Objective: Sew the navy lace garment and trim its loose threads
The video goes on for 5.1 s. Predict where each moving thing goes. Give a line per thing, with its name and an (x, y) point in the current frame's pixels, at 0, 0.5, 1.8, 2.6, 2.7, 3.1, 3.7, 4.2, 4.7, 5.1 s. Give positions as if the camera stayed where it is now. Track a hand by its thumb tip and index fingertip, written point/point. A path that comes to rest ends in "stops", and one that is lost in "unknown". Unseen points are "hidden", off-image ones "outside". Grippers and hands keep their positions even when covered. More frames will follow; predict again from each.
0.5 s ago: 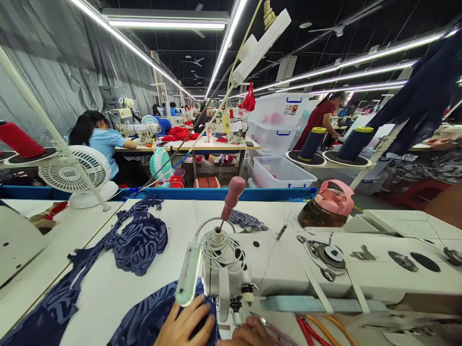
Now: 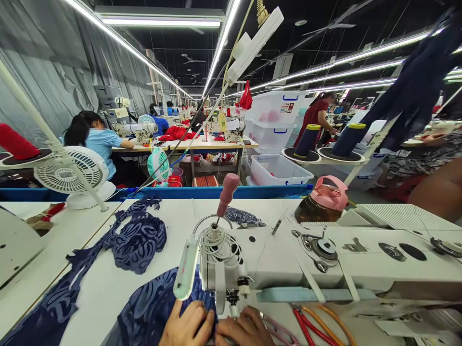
navy lace garment: (157, 306) (158, 301) (160, 292) (162, 287) (162, 285) (163, 281) (161, 285) (163, 279) (162, 282) (160, 283)
left hand: (204, 319)/(211, 310) (210, 321)/(214, 307) (206, 334)/(211, 323) (202, 322)/(210, 313) (204, 322)/(211, 315) (205, 311)/(214, 303) (202, 329)/(210, 321) (204, 315)/(214, 302) (200, 315)/(211, 312) (201, 319)/(211, 310)

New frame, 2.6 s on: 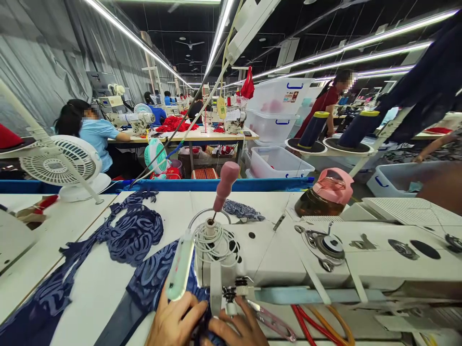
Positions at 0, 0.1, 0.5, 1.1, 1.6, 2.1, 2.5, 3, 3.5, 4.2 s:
left hand: (198, 316)/(206, 306) (200, 315)/(208, 308) (201, 305)/(211, 296) (198, 323)/(207, 314) (200, 309)/(211, 296) (196, 309)/(208, 305) (197, 312)/(207, 303) (193, 307)/(208, 300) (199, 298)/(203, 308) (196, 313)/(208, 299)
right hand: (207, 335)/(208, 326) (209, 334)/(209, 322) (209, 324)/(210, 321) (212, 328)/(215, 339) (212, 320)/(212, 324) (209, 327)/(207, 327) (210, 324)/(209, 325) (211, 318)/(208, 319) (213, 319)/(206, 312) (225, 312)/(211, 306)

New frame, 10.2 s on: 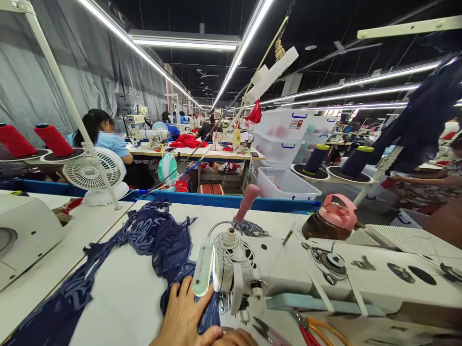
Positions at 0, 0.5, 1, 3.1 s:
navy lace garment: (176, 264) (184, 270) (184, 273) (167, 278)
left hand: (213, 324)/(214, 285) (209, 333)/(215, 329) (208, 326)/(217, 315) (177, 331)/(193, 315)

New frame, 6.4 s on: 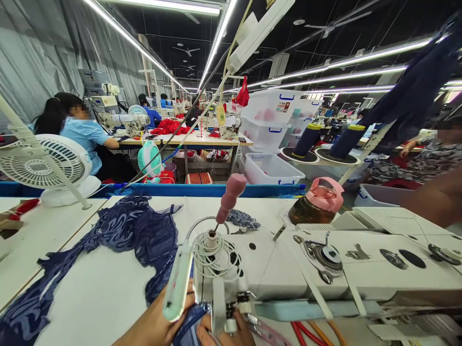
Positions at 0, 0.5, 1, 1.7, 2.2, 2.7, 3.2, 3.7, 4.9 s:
navy lace garment: (164, 269) (156, 279) (151, 292) (153, 284) (155, 284) (155, 283) (153, 284) (151, 287) (153, 291)
pink thread snips: (269, 334) (269, 334) (265, 322) (260, 307) (200, 327) (196, 324) (208, 314) (212, 324) (177, 338)
left hand: (184, 310)/(200, 296) (165, 323)/(188, 316) (150, 333)/(160, 325) (175, 309)/(179, 323) (173, 315)/(183, 325) (174, 316)/(182, 326) (171, 311)/(179, 314) (182, 298)/(185, 307) (165, 323)/(179, 313)
right hand: (204, 325)/(200, 328) (210, 333)/(207, 328) (285, 322)/(268, 305) (289, 334)/(260, 307) (200, 341)/(195, 331) (201, 331)/(204, 342) (211, 328)/(211, 334) (214, 338)/outside (179, 342)/outside

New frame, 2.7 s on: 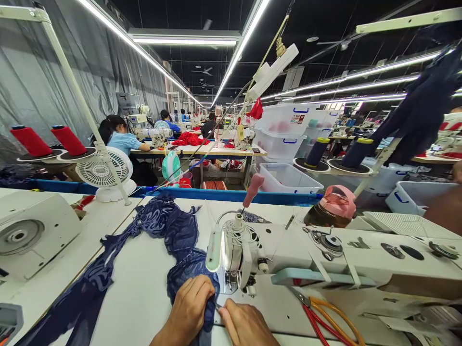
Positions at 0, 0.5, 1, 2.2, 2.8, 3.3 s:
navy lace garment: (189, 263) (188, 264) (186, 267) (188, 269) stops
pink thread snips: (219, 308) (230, 298) (235, 306) (209, 305) (205, 311) (204, 310)
left hand: (205, 290)/(212, 299) (203, 285)/(208, 290) (211, 277)/(212, 287) (200, 291)/(207, 292) (193, 294)/(203, 290) (191, 292)/(201, 289)
right hand: (226, 309)/(228, 320) (235, 304)/(234, 312) (238, 310)/(239, 324) (215, 298)/(211, 325) (211, 300)/(205, 328) (209, 303)/(205, 332)

